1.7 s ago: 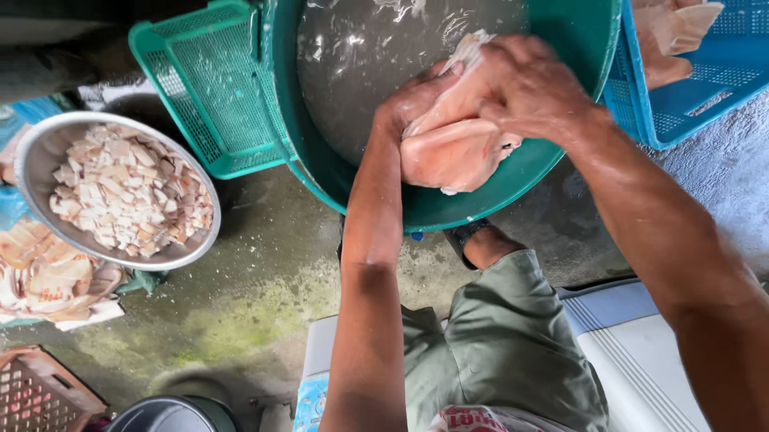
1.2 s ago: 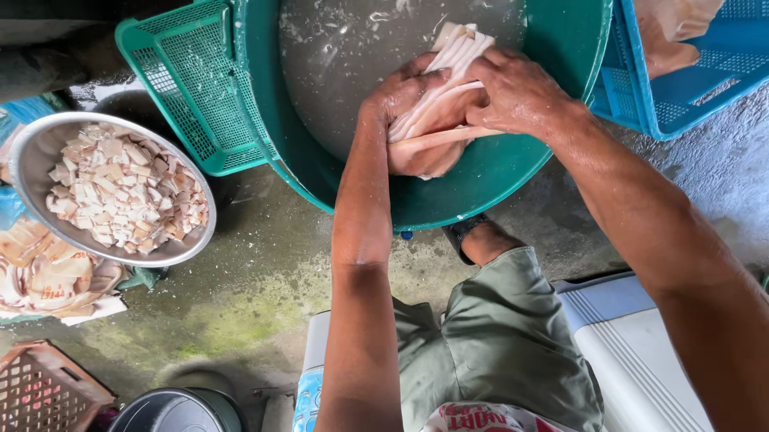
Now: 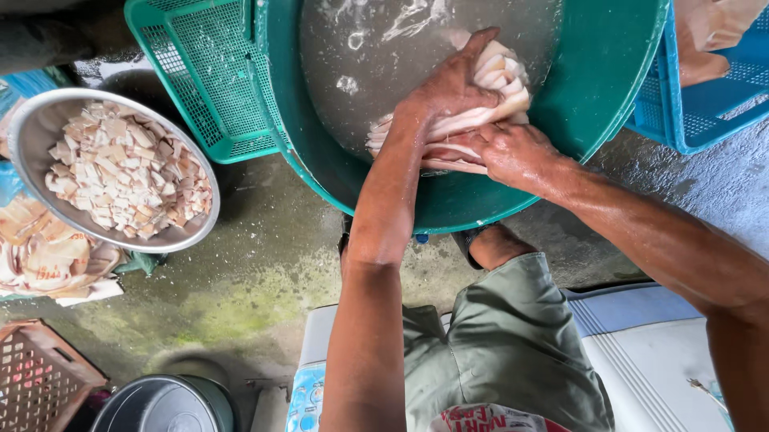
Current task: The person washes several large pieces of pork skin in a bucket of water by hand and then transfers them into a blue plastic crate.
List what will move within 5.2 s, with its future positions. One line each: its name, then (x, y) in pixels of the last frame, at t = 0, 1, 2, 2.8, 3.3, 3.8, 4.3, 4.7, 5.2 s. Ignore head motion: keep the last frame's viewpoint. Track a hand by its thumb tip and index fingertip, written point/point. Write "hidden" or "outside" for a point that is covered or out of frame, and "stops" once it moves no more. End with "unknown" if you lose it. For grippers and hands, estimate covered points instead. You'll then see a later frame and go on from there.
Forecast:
bunch of pork skin pieces: (469, 110) (510, 100) (484, 107) (482, 109) (480, 128) (444, 90) (447, 93) (436, 87) (443, 97)
left hand: (492, 98)/(488, 28) (480, 100)/(472, 89) (452, 120)/(442, 89) (453, 122)/(433, 84) (433, 90)/(434, 80) (407, 76)/(415, 74) (406, 76)/(416, 74) (407, 75)/(418, 72) (410, 83)/(420, 82)
right hand: (483, 152)/(464, 136) (557, 125)/(580, 72) (512, 81)/(549, 47) (509, 81)/(513, 77) (512, 166)/(509, 158) (455, 12)/(471, 3) (427, 81)/(433, 35) (487, 71)/(510, 35) (488, 83)/(484, 68)

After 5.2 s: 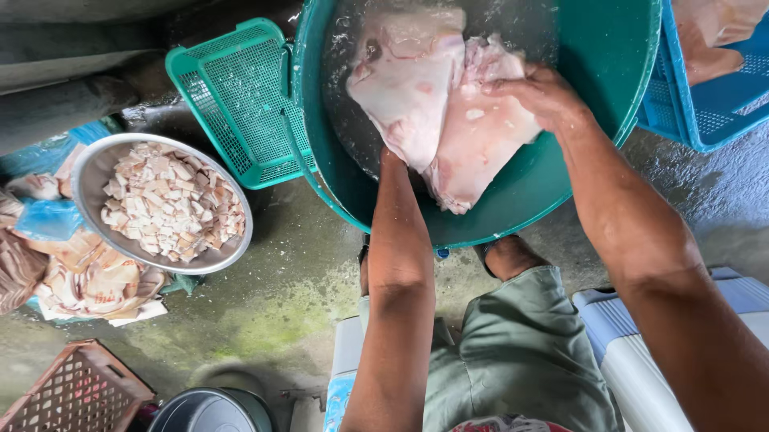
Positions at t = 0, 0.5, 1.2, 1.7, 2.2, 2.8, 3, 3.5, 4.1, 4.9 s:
bunch of pork skin pieces: (445, 110) (468, 123) (470, 125) (425, 85) (476, 27) (436, 50) (437, 87) (445, 62) (453, 110) (433, 60)
left hand: (412, 98)/(422, 95) (419, 98)/(431, 92) (405, 99)/(418, 92) (373, 90)/(381, 77) (383, 82)/(384, 68) (412, 102)/(427, 96) (403, 89)/(423, 86) (417, 65)/(413, 60) (417, 105)/(413, 99) (429, 104)/(428, 92)
right hand: (486, 96)/(482, 81) (490, 139)/(493, 112) (501, 166)/(491, 134) (407, 2)/outside (495, 69)/(499, 52) (401, 93)/(392, 77) (418, 41)/(398, 55) (477, 41)/(466, 23) (473, 66)/(468, 63) (454, 76)/(464, 48)

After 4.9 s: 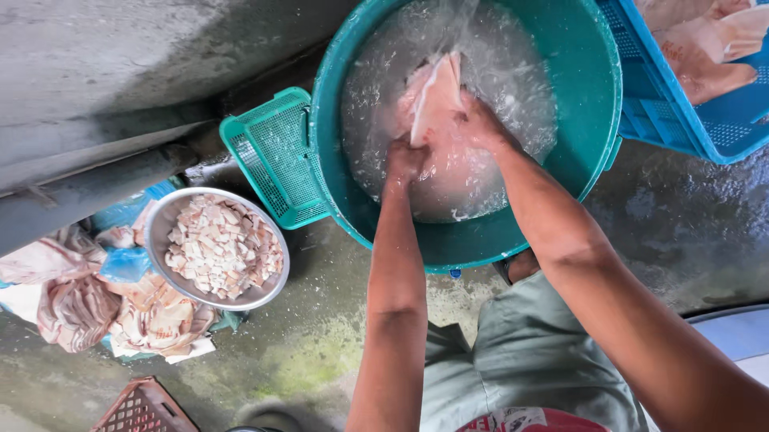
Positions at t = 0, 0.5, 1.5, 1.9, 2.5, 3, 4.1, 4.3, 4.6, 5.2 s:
bunch of pork skin pieces: (433, 106) (449, 85) (522, 226) (575, 237) outside outside (676, 99) stops
left hand: (430, 141)/(429, 132) (435, 136)/(425, 123) (460, 250)/(457, 237) (504, 252)/(504, 237) (698, 225)/(704, 209) outside (674, 142)/(687, 109) (672, 131)/(701, 92) (623, 123)/(645, 80) (461, 145)/(444, 119)
right hand: (455, 117)/(461, 93) (485, 98)/(489, 65) (547, 251)/(558, 228) (594, 270)/(610, 250) outside outside (679, 139)/(700, 124) (690, 127)/(707, 111) (635, 115)/(651, 96) (483, 136)/(492, 115)

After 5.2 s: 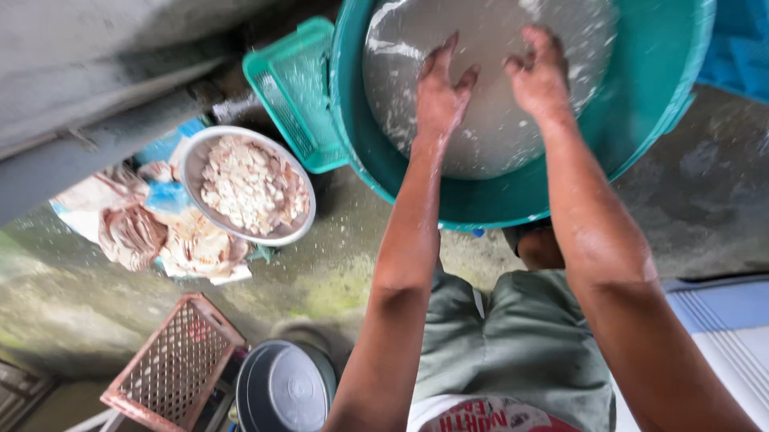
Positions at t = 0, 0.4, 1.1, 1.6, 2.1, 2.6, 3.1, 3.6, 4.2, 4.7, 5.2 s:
bunch of pork skin pieces: hidden hidden (495, 73) (451, 33) (481, 39) (489, 43) (479, 35) (463, 46) (529, 78) (538, 94) (540, 104)
left hand: (475, 72)/(454, 34) (479, 64)/(460, 63) (456, 58)/(452, 64) (375, 51)/(423, 17) (443, 36)/(439, 9) (461, 30)/(443, 14) (458, 12)/outside (469, 29)/outside (519, 86)/(498, 23) (536, 94)/(518, 35) (542, 88)/(521, 42)
right hand: (510, 60)/(527, 28) (544, 61)/(560, 38) (526, 24)/(527, 11) outside outside outside outside (477, 41)/outside (516, 117)/(522, 115) (547, 154)/(544, 149) (555, 185)/(559, 184)

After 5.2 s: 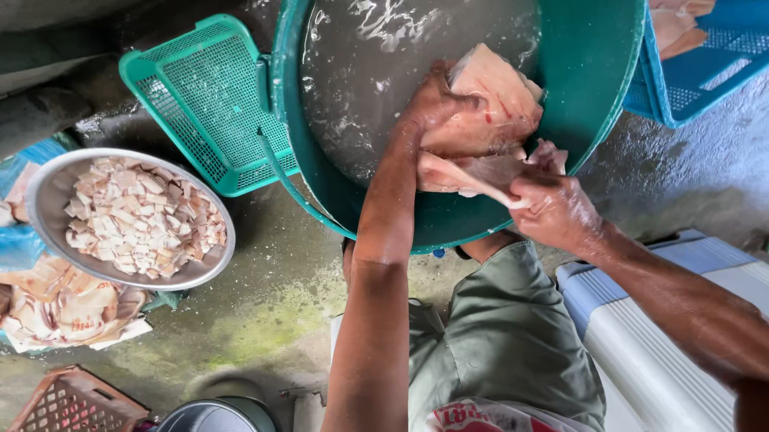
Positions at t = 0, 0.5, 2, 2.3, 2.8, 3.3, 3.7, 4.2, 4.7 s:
bunch of pork skin pieces: (487, 122) (489, 163) (416, 83) (392, 88) (419, 115) (418, 148) (502, 88) (401, 49) (398, 46)
left hand: (483, 106)/(456, 60) (432, 111)/(432, 102) (386, 100)/(393, 98) (378, 74)/(387, 68) (406, 92)/(414, 84) (413, 100)/(418, 92) (396, 95)/(401, 87) (350, 77)/(351, 70) (385, 86)/(390, 77)
right hand: (515, 202)/(520, 201) (579, 226)/(575, 193) (477, 50)/(463, 55) (448, 57)/(438, 35) (436, 58)/(433, 45) (437, 133)/(431, 122) (531, 96)/(537, 63) (437, 32)/outside (394, 116)/(392, 75)

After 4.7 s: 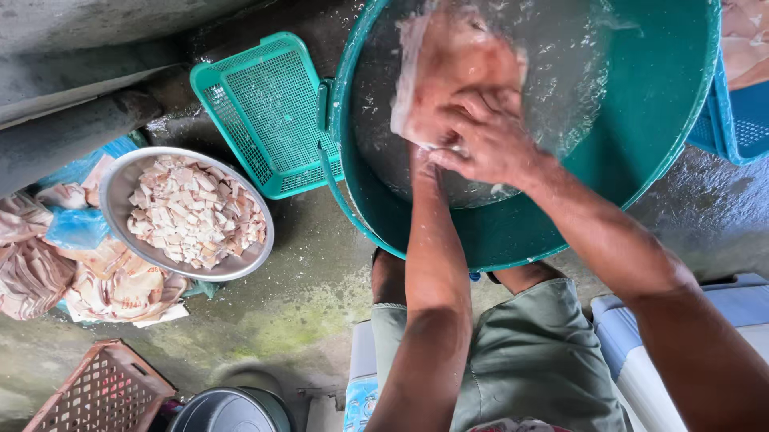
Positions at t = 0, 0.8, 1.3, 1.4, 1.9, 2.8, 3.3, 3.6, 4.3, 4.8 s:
bunch of pork skin pieces: (457, 78) (474, 108) (497, 91) (488, 100) (504, 88) (461, 72) (461, 87) (466, 75) (646, 150) (723, 289)
left hand: (436, 112)/(441, 103) (457, 104)/(456, 105) (457, 91)/(460, 82) (448, 90)/(453, 83) (442, 90)/(432, 85) (405, 89)/(427, 76) (424, 90)/(422, 88) (439, 101)/(425, 87) (538, 230)/(533, 153) (605, 348)/(642, 292)
right hand: (450, 147)/(453, 109) (517, 45)/(504, 46) (530, 116)/(529, 60) (522, 113)/(525, 53) (565, 85)/(567, 74) (437, 76)/(446, 45) (482, 96)/(483, 85) (493, 106)/(490, 86) (634, 257)/(672, 201) (657, 333)/(717, 285)

